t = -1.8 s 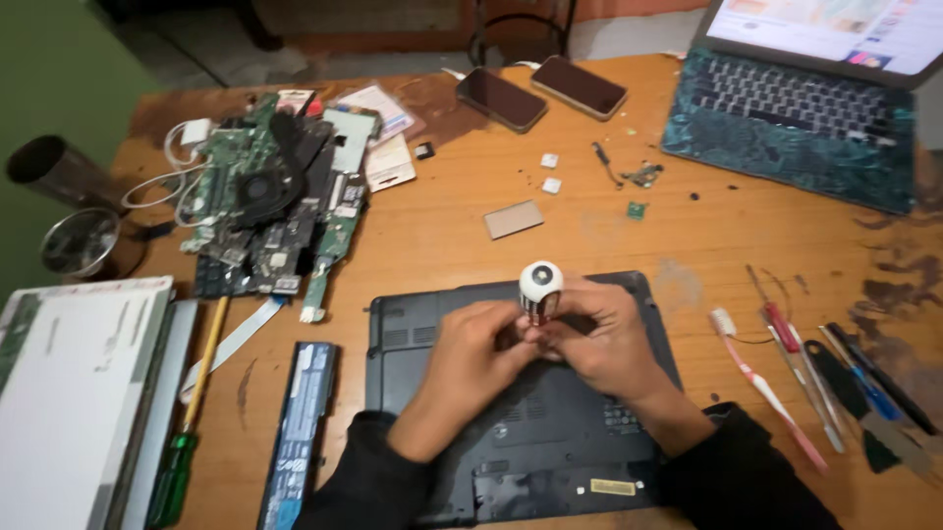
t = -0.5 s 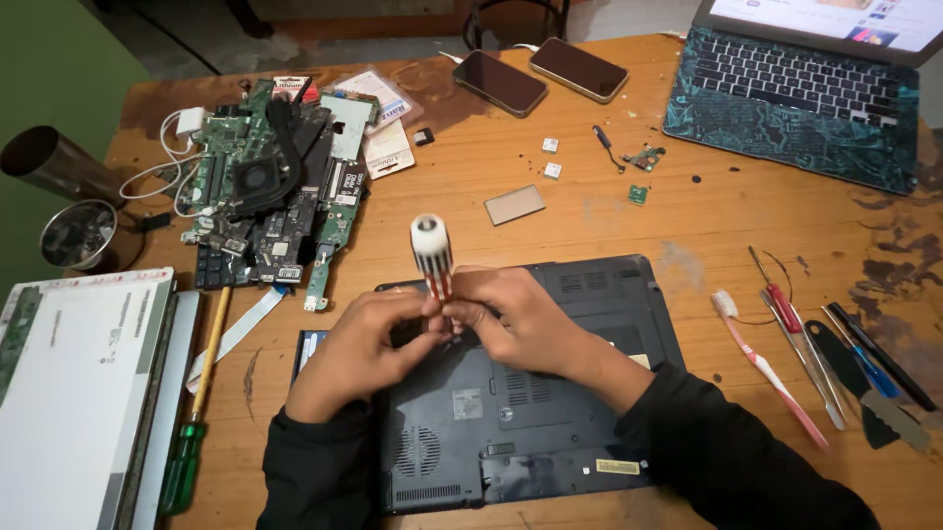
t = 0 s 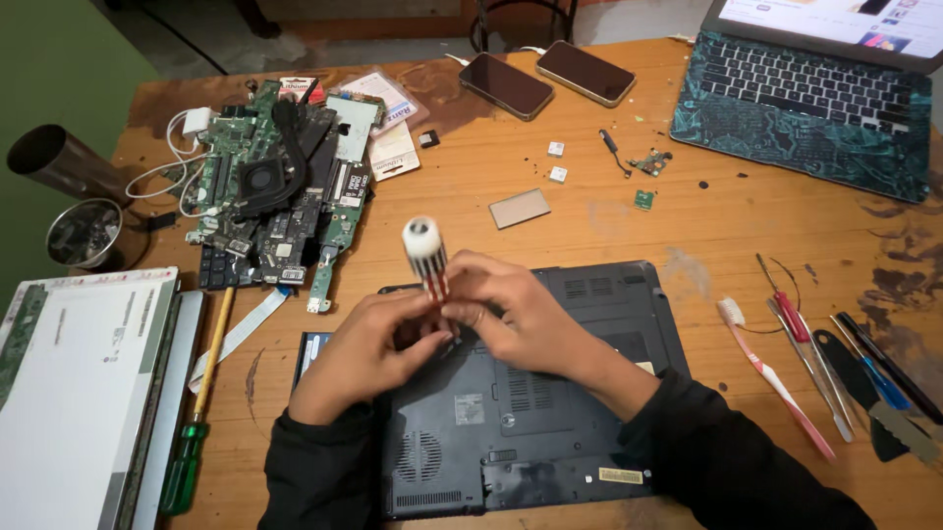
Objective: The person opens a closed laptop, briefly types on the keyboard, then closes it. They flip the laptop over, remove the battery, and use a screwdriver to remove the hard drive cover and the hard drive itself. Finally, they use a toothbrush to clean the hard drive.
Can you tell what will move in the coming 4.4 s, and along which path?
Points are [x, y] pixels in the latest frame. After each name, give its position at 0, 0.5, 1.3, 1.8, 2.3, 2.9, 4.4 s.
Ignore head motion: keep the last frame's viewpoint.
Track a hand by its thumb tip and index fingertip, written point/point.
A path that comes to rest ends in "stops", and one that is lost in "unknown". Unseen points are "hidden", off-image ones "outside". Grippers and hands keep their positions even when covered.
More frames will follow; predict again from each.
screwdriver with stars-and-stripes handle: [436, 287] [447, 287] [445, 297] [418, 311] [426, 308] [435, 304] [444, 286]
left hand: [445, 340]/[444, 315] [459, 341]/[447, 318] [452, 335]/[437, 331] [452, 350]/[451, 307] [442, 343]/[439, 341] [439, 336]/[439, 326] [451, 331]/[442, 323]
right hand: [447, 310]/[429, 301] [435, 317]/[438, 271] [459, 289]/[426, 297] [439, 310]/[423, 282] [436, 330]/[439, 317] [447, 326]/[435, 321] [454, 332]/[451, 316]

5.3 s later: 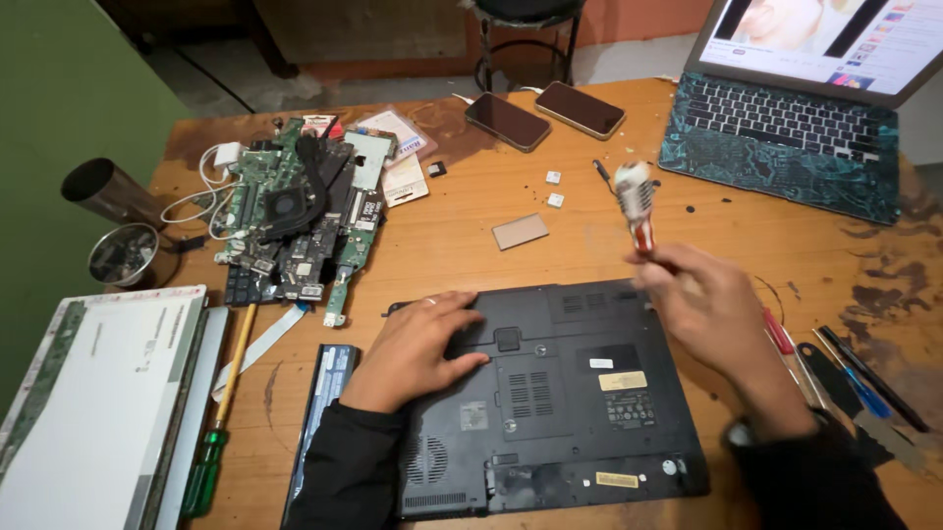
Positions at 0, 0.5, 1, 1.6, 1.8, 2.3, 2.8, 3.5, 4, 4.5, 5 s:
screwdriver with stars-and-stripes handle: [645, 247] [666, 318] stops
thin metal pry tool: [794, 375] [794, 375] [794, 375] [803, 376] [793, 374] [793, 375] [812, 344] [582, 316] [540, 366] [520, 422] [510, 430]
left hand: [482, 361]/[477, 318] [486, 361]/[481, 328] [485, 361]/[478, 335] [480, 337]/[470, 324] [468, 306]/[460, 306] [467, 303]/[459, 304] [471, 304]/[460, 305] [470, 299]/[457, 302] [471, 298]/[456, 303] [484, 350]/[475, 332] [485, 388]/[485, 368]
right hand: [646, 271]/[638, 259] [734, 303]/[732, 306] [790, 333]/[796, 342] [777, 347]/[792, 346] [774, 345]/[791, 348] [770, 340]/[791, 349] [798, 292]/[812, 288] [558, 339]/[554, 337] [505, 369]/[502, 354] [513, 412]/[499, 391] [509, 416]/[492, 396]

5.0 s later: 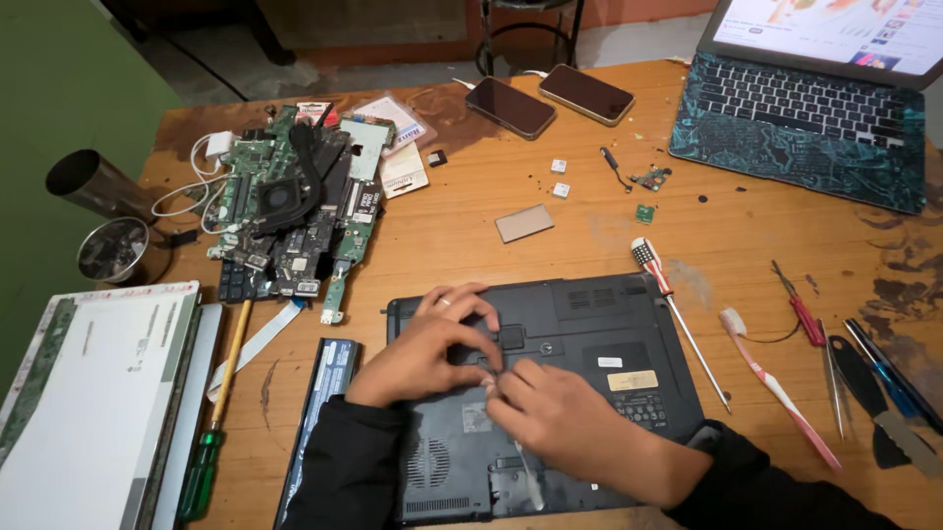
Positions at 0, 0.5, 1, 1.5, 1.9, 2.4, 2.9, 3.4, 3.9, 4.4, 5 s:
thin metal pry tool: [516, 436] [531, 409] [516, 417] [522, 414] [542, 352] [558, 299] [552, 303] [610, 249] [599, 258] [605, 252] [713, 287]
black hard drive cover with foil lining: [507, 314] [507, 314] [511, 318] [507, 315] [502, 310] [503, 319] [510, 317] [491, 286] [453, 260] [288, 392] [332, 403]
left hand: [489, 390]/[489, 369] [493, 382]/[491, 372] [480, 381]/[492, 375] [478, 362]/[492, 352] [484, 340]/[489, 299] [485, 358]/[491, 298] [467, 338]/[497, 298] [465, 314]/[472, 287] [428, 283]/[422, 261] [251, 400]/[222, 376] [416, 334]/[404, 325]
right hand: [514, 420]/[496, 399] [511, 405]/[504, 393] [508, 434]/[491, 407] [507, 441]/[505, 417] [531, 392]/[525, 376] [533, 364]/[536, 312] [550, 350]/[540, 325] [577, 302]/[586, 267] [575, 291]/[577, 273] [573, 292]/[578, 259] [673, 269]/[679, 259]

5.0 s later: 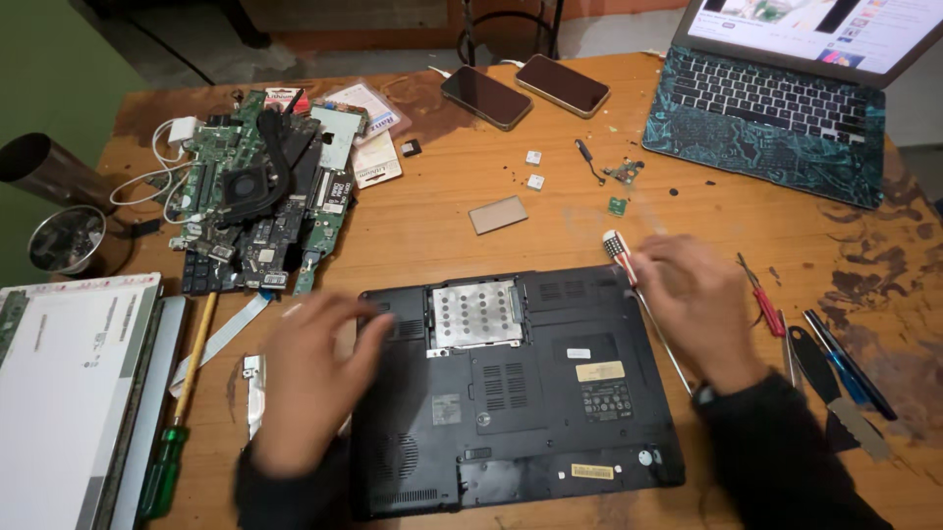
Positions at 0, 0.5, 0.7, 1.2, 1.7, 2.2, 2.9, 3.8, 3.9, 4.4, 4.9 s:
thin metal pry tool: [670, 280] [712, 291] stops
left hand: [382, 326]/[370, 317] [435, 331]/[425, 325] [446, 323]/[424, 328] [457, 313]/[426, 318] [448, 304]/[430, 313] [443, 304]/[430, 302] [441, 309]/[426, 318] [428, 305]/[417, 306] [428, 306]/[418, 306] [433, 307]/[426, 300] [434, 309]/[416, 324]
right hand: [638, 262]/[643, 252] [707, 286]/[720, 303] [690, 283]/[705, 292] [618, 300]/[629, 288] [593, 313]/[602, 302] [599, 311]/[605, 300] [595, 313]/[606, 300] [590, 316]/[600, 297] [590, 316]/[600, 297] [594, 316]/[588, 273] [591, 317]/[589, 276]

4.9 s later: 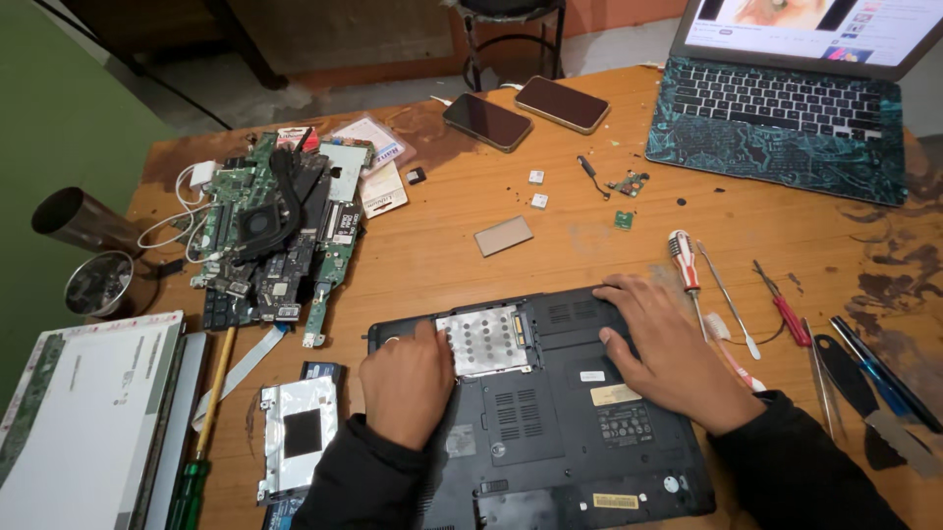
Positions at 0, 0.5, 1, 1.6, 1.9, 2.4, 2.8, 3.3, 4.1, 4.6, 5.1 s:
hard drive in perforated metal caddy: [482, 340] [482, 340] [482, 340] [482, 340] [491, 346] [491, 345] [484, 349] [477, 345] [544, 397] stops
left hand: [447, 335]/[430, 351] [445, 335]/[434, 349] [451, 337]/[438, 350] [449, 344]/[431, 361] [456, 342]/[440, 358] [451, 345]/[437, 360] [440, 338]/[428, 357] [442, 337]/[428, 349] [491, 417]/[497, 364] [518, 464]/[510, 351] [515, 454]/[511, 356]
right hand: [606, 337]/[602, 294] [609, 337]/[605, 293] [613, 339]/[611, 295] [615, 340]/[613, 295] [613, 340]/[611, 295] [615, 340]/[612, 294] [610, 341]/[607, 295] [608, 341]/[605, 296] [595, 391]/[567, 348] [590, 384]/[565, 347] [567, 443]/[555, 337]

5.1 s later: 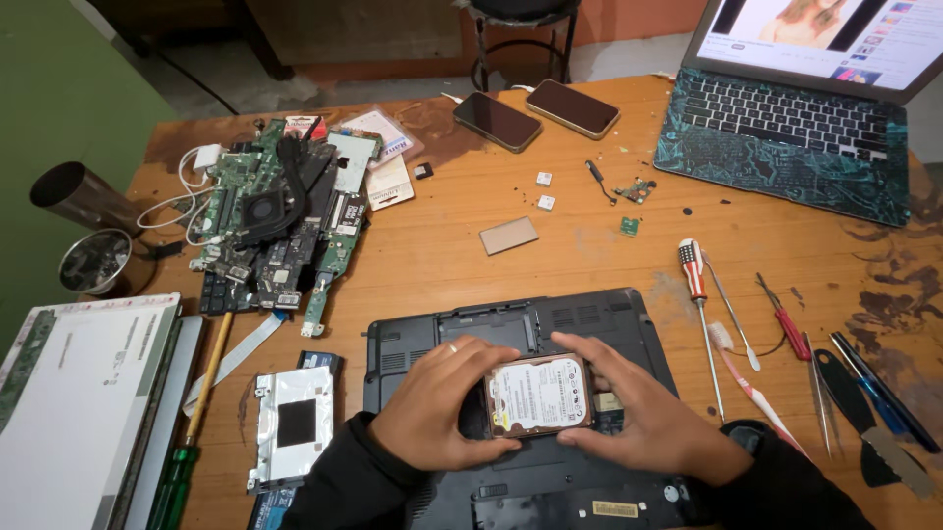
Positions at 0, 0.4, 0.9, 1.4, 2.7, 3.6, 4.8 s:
hard drive in perforated metal caddy: [538, 395] [536, 395] [535, 396] [534, 398] [469, 348] [515, 420] [521, 439]
pink and white toothbrush: [760, 400] [760, 400] [760, 400] [760, 400] [765, 407] [612, 381] [607, 391]
left hand: [513, 449]/[514, 352] [511, 450]/[513, 353] [510, 449]/[513, 356] [513, 452]/[511, 354] [428, 371]/[485, 323] [512, 419]/[540, 386] [515, 423]/[535, 381]
right hand: [564, 442]/[556, 337] [559, 444]/[558, 327] [563, 446]/[558, 328] [561, 446]/[554, 350] [726, 381]/[766, 388] [595, 382]/[594, 374] [586, 389]/[589, 381]

